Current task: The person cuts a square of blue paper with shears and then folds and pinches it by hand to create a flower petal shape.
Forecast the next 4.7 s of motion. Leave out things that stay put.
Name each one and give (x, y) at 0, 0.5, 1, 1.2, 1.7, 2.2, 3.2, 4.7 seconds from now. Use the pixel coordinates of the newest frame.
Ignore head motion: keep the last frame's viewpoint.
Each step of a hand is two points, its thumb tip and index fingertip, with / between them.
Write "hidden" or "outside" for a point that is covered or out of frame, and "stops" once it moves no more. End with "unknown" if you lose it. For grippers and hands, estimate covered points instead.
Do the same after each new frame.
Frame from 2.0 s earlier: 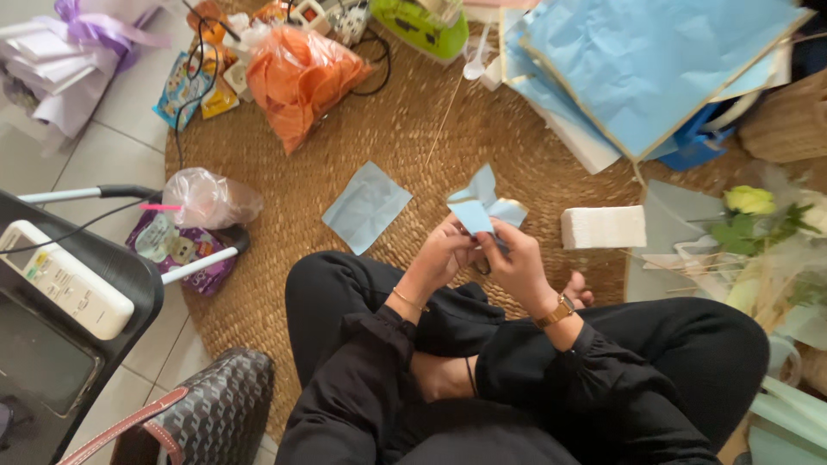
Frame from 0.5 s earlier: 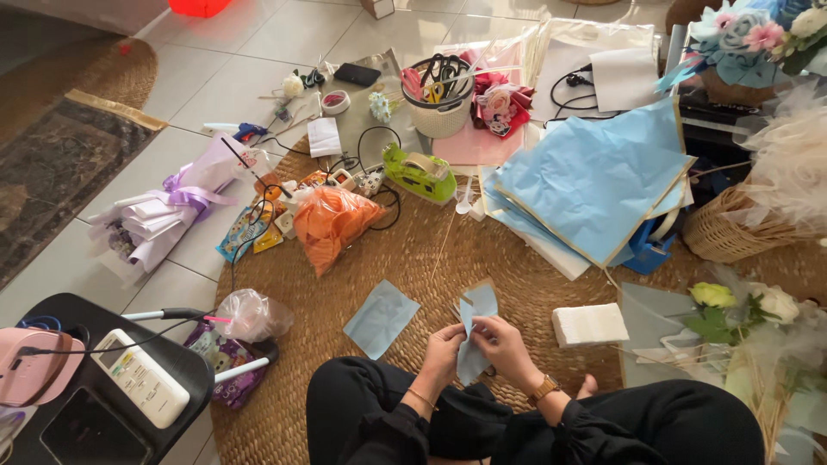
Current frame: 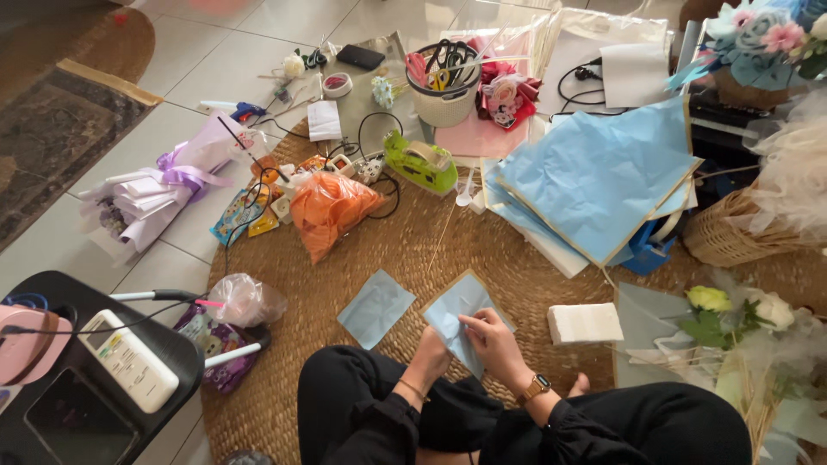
small blue paper square with gold edge: (463, 316) (458, 318) (466, 315) (467, 322) (470, 307) (476, 316) (461, 306) (481, 314)
left hand: (465, 326)/(465, 324) (469, 323)/(470, 320) (469, 317)/(472, 312) (468, 324)/(470, 319) (465, 312)/(466, 309) (464, 319)/(460, 314) (456, 316)/(456, 305) (474, 328)/(468, 329)
right hand: (468, 330)/(459, 318) (468, 330)/(459, 318) (468, 326)/(460, 314) (468, 328)/(462, 317) (465, 313)/(460, 304) (485, 305)/(487, 297) (505, 303)/(498, 286) (462, 330)/(478, 312)

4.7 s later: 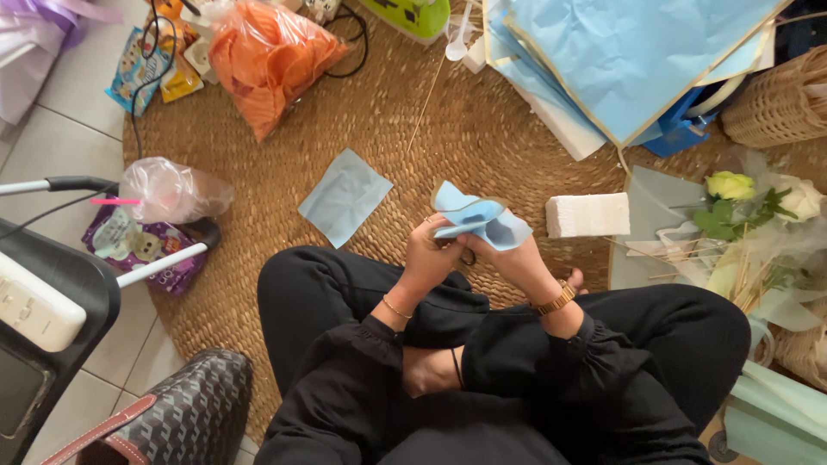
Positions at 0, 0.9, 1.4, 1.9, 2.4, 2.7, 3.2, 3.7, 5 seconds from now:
small blue paper square with gold edge: (479, 218) (464, 198) (467, 196) (463, 208) (467, 210) (461, 206) (463, 214) (475, 201) (479, 228)
left hand: (469, 234)/(462, 234) (460, 223)/(467, 224) (459, 224)/(460, 219) (466, 228)/(463, 225) (464, 230)/(461, 227) (454, 226)/(462, 220) (460, 240)/(459, 242) (451, 223)/(454, 214) (463, 232)/(464, 230)
right hand: (456, 238)/(475, 216) (475, 214)/(476, 214) (490, 209)/(489, 210) (469, 218)/(467, 211) (471, 224)/(471, 218) (471, 219)/(470, 219) (462, 233)/(467, 223) (473, 221)/(478, 218) (476, 231)/(483, 239)

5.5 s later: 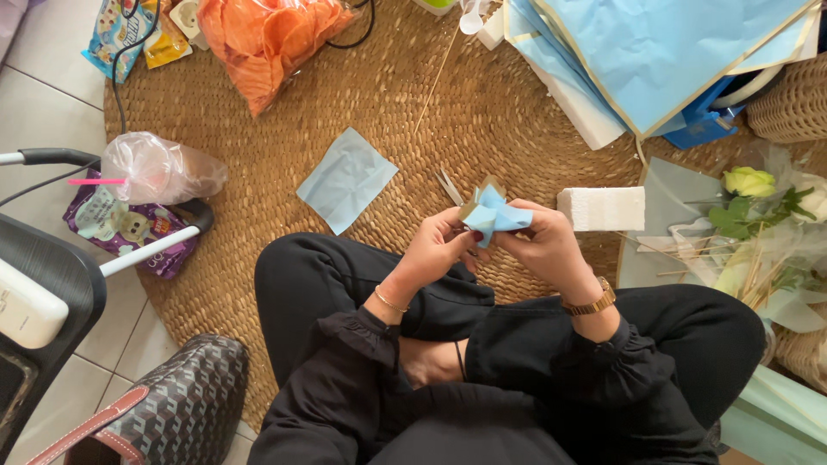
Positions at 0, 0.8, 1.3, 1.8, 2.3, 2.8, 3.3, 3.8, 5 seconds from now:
small blue paper square with gold edge: (492, 213) (499, 193) (500, 196) (487, 209) (487, 211) (484, 220) (491, 229) (508, 212) (513, 232)
left hand: (482, 235)/(485, 223) (476, 225)/(474, 217) (481, 227)/(483, 222) (467, 222)/(471, 239) (472, 225)/(466, 245) (458, 230)/(462, 239) (461, 238)/(462, 247) (471, 230)/(474, 221) (477, 234)/(487, 234)
right hand: (487, 235)/(497, 235) (489, 216)/(495, 207) (488, 213)/(496, 210) (477, 224)/(484, 226) (485, 223)/(501, 197) (463, 243)/(477, 225) (463, 243)/(469, 229) (477, 221)/(491, 217) (473, 246)/(482, 233)

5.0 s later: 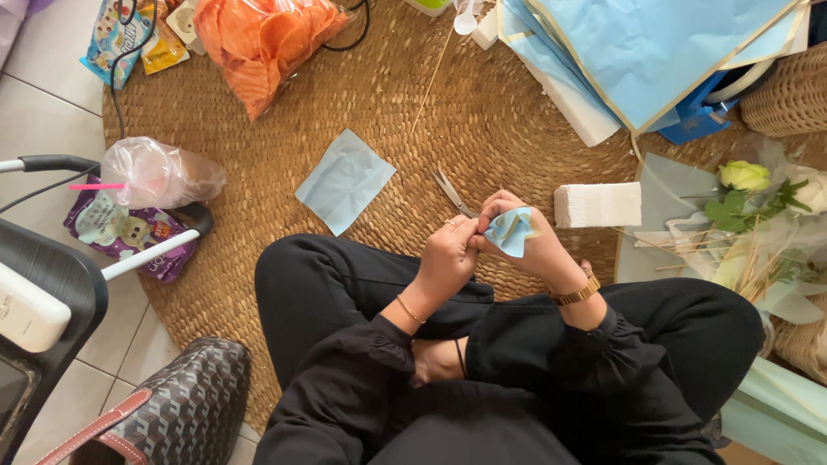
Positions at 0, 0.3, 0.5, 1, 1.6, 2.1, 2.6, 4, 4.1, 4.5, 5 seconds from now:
small blue paper square with gold edge: (512, 230) (511, 220) (499, 209) (489, 197) (489, 193) (479, 189) (473, 193) (480, 188) (482, 189) (490, 193) (482, 200)
left hand: (476, 232)/(486, 232) (473, 228)/(484, 223) (470, 224)/(476, 217) (471, 222)/(473, 215) (470, 219)/(466, 235) (470, 224)/(465, 237) (466, 224)/(460, 239) (472, 222)/(468, 233) (472, 222)/(467, 233) (477, 228)/(472, 243) (467, 220)/(465, 229)
right hand: (472, 244)/(481, 231) (472, 234)/(478, 223) (467, 223)/(471, 207) (467, 226)/(480, 213) (480, 206)/(485, 216) (479, 207)/(491, 211) (477, 212)/(486, 215) (484, 208)/(489, 206) (485, 208)/(498, 197) (490, 215)/(490, 208) (470, 218)/(481, 203)

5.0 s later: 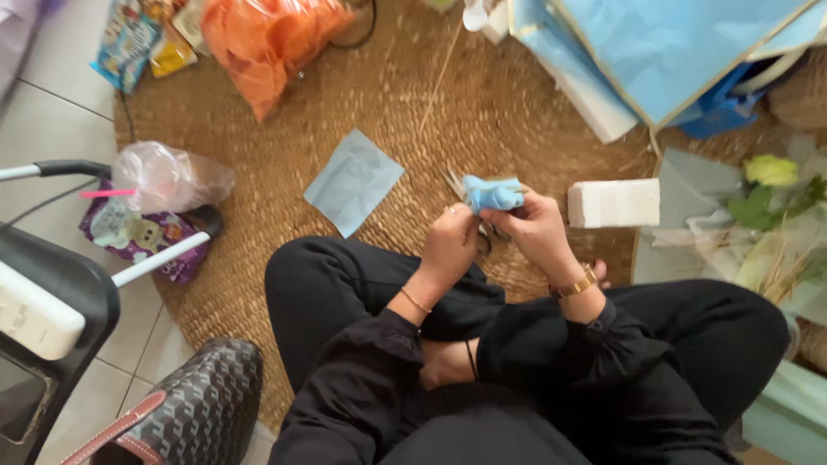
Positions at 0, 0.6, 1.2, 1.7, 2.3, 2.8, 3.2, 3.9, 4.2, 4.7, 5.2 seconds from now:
small blue paper square with gold edge: (492, 194) (502, 206) (507, 204) (507, 219) (461, 182) (476, 177) (478, 180) (466, 179) (479, 178) (474, 175) (471, 176)
left hand: (477, 215)/(475, 223) (473, 222)/(474, 221) (478, 227)/(485, 219) (487, 238)/(487, 243) (447, 197)/(452, 207) (466, 210)/(465, 223) (467, 211)/(466, 227) (471, 211)/(470, 225) (472, 209)/(470, 225) (469, 205)/(469, 219) (471, 207)/(472, 218)
right hand: (480, 213)/(490, 198) (469, 226)/(479, 210) (476, 224)/(485, 217) (477, 248)/(479, 223) (476, 216)/(482, 193) (471, 211)/(486, 191) (473, 206)/(485, 199) (473, 205)/(478, 206) (480, 200)/(485, 195) (471, 208)/(480, 204) (473, 208)/(482, 208)

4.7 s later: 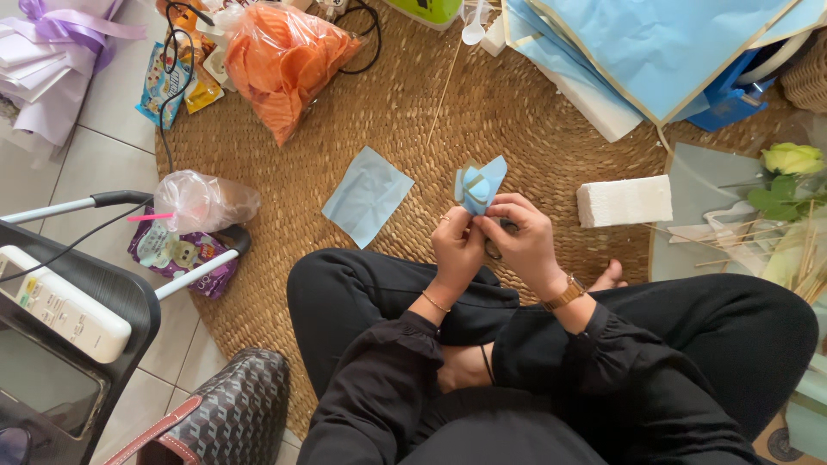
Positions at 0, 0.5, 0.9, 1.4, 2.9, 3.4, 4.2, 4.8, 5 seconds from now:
small blue paper square with gold edge: (479, 186) (476, 187) (494, 199) (503, 210) (490, 199) (479, 207) (480, 192) (505, 195) (504, 193)
left hand: (476, 215)/(478, 229) (479, 217)/(481, 228) (486, 217)/(486, 226) (484, 221)/(486, 228) (489, 226)/(490, 234) (480, 230)/(478, 233) (474, 222)/(479, 230) (493, 230)/(497, 227) (489, 223)/(495, 219)
right hand: (478, 218)/(485, 213) (480, 218)/(487, 217) (479, 227)/(496, 193) (487, 234)/(495, 214) (496, 211)/(503, 192) (483, 228)/(487, 207) (479, 218)/(495, 201) (490, 219)/(501, 214) (490, 218)/(499, 214)

